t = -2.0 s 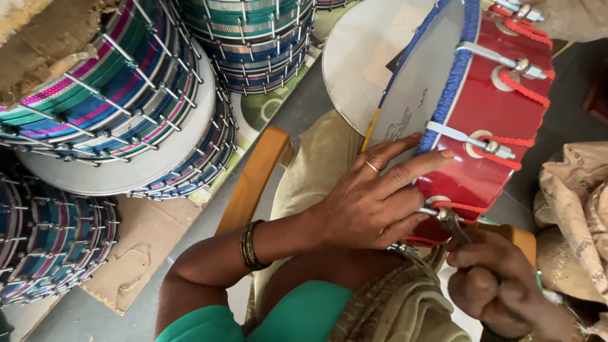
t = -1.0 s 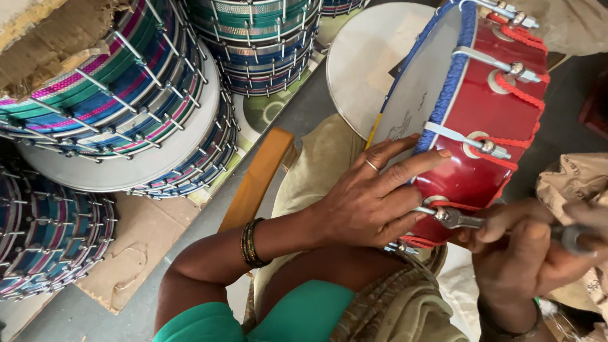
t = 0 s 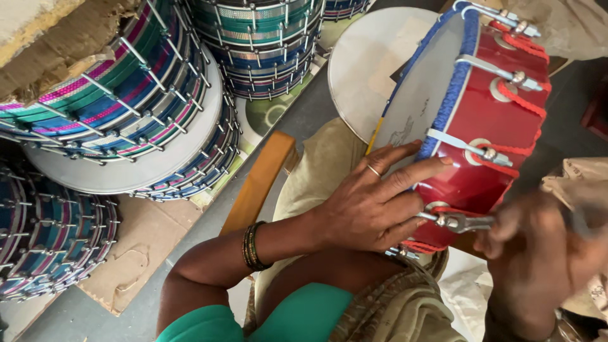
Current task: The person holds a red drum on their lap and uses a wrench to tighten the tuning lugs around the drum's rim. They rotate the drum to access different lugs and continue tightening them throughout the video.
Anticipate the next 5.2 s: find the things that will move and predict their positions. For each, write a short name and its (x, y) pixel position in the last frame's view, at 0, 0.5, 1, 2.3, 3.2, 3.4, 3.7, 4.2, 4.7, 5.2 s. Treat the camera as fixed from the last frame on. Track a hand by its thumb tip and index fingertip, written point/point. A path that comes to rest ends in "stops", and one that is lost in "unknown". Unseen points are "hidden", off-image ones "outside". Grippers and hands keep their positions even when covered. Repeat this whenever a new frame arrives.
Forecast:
steel open-ended wrench: (513, 223) (507, 229) (516, 277) (516, 227) (509, 219) (509, 224) (511, 271) (507, 211) (489, 267) (510, 218)
right hand: (539, 207)/(559, 192) (525, 221)/(558, 206) (504, 263)/(532, 260) (534, 220)/(563, 208) (524, 197)/(549, 185) (535, 209)/(556, 191) (523, 275)/(566, 260) (524, 186)/(547, 165) (491, 269)/(518, 275) (535, 203)/(550, 191)

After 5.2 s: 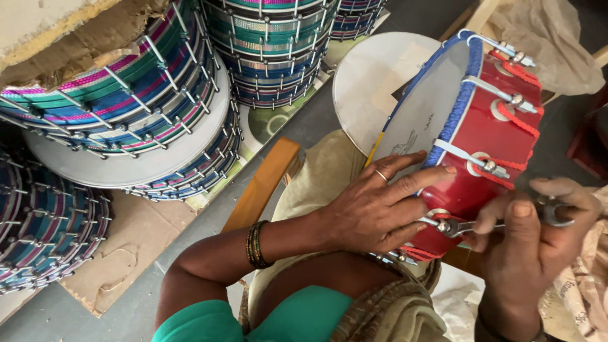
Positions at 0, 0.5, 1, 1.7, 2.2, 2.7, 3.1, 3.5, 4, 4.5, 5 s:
red drum with blue rim: (458, 144) (457, 144) (455, 147) (455, 141) (453, 147) (454, 148) (460, 147) (461, 151) (458, 155) (417, 148) (409, 145)
steel open-ended wrench: (505, 220) (492, 260) (514, 245) (505, 216) (471, 276) (503, 222) (516, 212) (523, 213) (522, 232) hidden hidden
left hand: (423, 226)/(410, 215) (421, 226)/(407, 216) (421, 225)/(406, 217) (421, 223)/(411, 211) (419, 225)/(408, 215) (420, 227)/(408, 215) (440, 204)/(426, 193) (522, 160)/(507, 136) (460, 174)/(449, 153) (398, 149)/(382, 142) (397, 146)/(380, 143)
right hand: (528, 206)/(541, 196) (510, 255)/(538, 250) (527, 235)/(542, 225) (520, 201)/(538, 190) (466, 292)/(466, 275) (521, 204)/(537, 188) (538, 194)/(546, 184) (548, 194)/(558, 182) (562, 225)/(563, 212) (479, 156)/(468, 156) (416, 157)/(407, 157)

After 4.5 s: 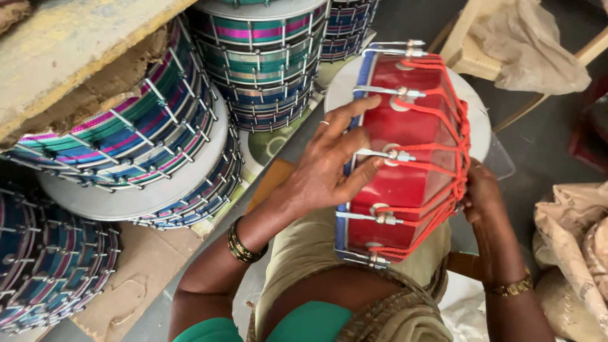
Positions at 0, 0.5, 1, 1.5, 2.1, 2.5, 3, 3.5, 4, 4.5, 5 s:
red drum with blue rim: (404, 157) (398, 153) (396, 149) (424, 148) (453, 166) (453, 159) (454, 152) (453, 153) (450, 150) stops
steel open-ended wrench: hidden hidden hidden hidden (533, 160) (529, 261) (471, 289) (485, 257) (452, 295) (504, 259) (471, 273)
left hand: (377, 161)/(362, 155) (375, 158)/(360, 156) (377, 165)/(361, 162) (380, 240)/(365, 228) (402, 253)/(382, 240) (409, 248)/(391, 237) (409, 247)/(392, 237) (410, 247)/(390, 239) (409, 245)/(392, 238) stops
right hand: (470, 159)/(460, 160) (411, 163)/(402, 164) (411, 156)/(409, 154) (446, 143)/(450, 139) (548, 147)/(560, 134) (571, 265)/(551, 250) (480, 304)/(491, 282) (503, 252)/(519, 246) (441, 302)/(453, 310) (515, 248)/(517, 238) (475, 272)/(482, 261)

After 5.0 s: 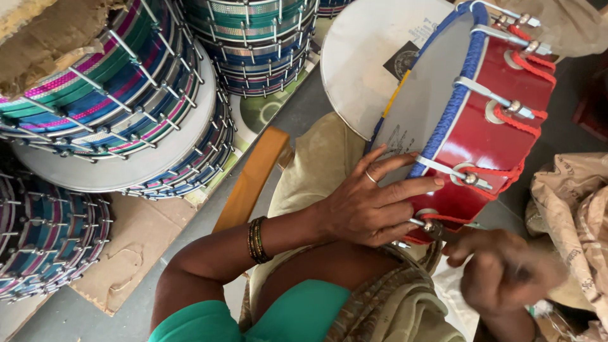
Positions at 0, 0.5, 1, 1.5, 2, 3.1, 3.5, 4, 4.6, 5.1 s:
red drum with blue rim: (463, 121) (460, 121) (460, 124) (459, 124) (457, 123) (458, 127) (458, 126) (463, 138) (463, 129) (437, 143)
steel open-ended wrench: (480, 252) (473, 282) (490, 222) (457, 273) (487, 220) (510, 274) (480, 259) (496, 284) (504, 213) (487, 211)
left hand: (410, 223)/(396, 215) (407, 220)/(393, 216) (409, 223)/(396, 217) (407, 221)/(396, 216) (407, 224)/(396, 216) (406, 223)/(396, 215) (404, 224)/(396, 217) (410, 233)/(420, 220) (412, 241)/(402, 207) (556, 87)/(576, 30)
right hand: (484, 250)/(492, 240) (487, 308)/(483, 283) (513, 217)/(525, 203) (448, 284)/(458, 279) (514, 214)/(524, 199) (525, 273)/(507, 275) (494, 265)/(524, 262) (508, 284)/(531, 282) (530, 200)/(532, 190) (507, 195)/(508, 184)

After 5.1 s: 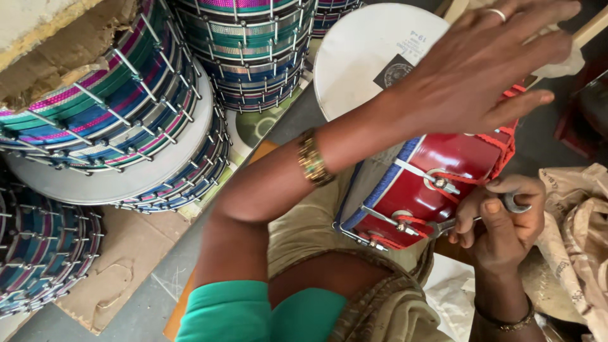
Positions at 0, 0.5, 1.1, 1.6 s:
red drum with blue rim: (432, 152) (435, 143) (439, 124) (449, 121)
steel open-ended wrench: (480, 216) (486, 241) (484, 243) (488, 224)
left hand: (538, 101)/(553, 52) (514, 96)/(512, 57) (487, 32)/(486, 18) (493, 16)/(492, 16)
right hand: (497, 200)/(498, 191) (496, 234)/(514, 222) (494, 242)/(516, 233) (493, 234)/(519, 232)

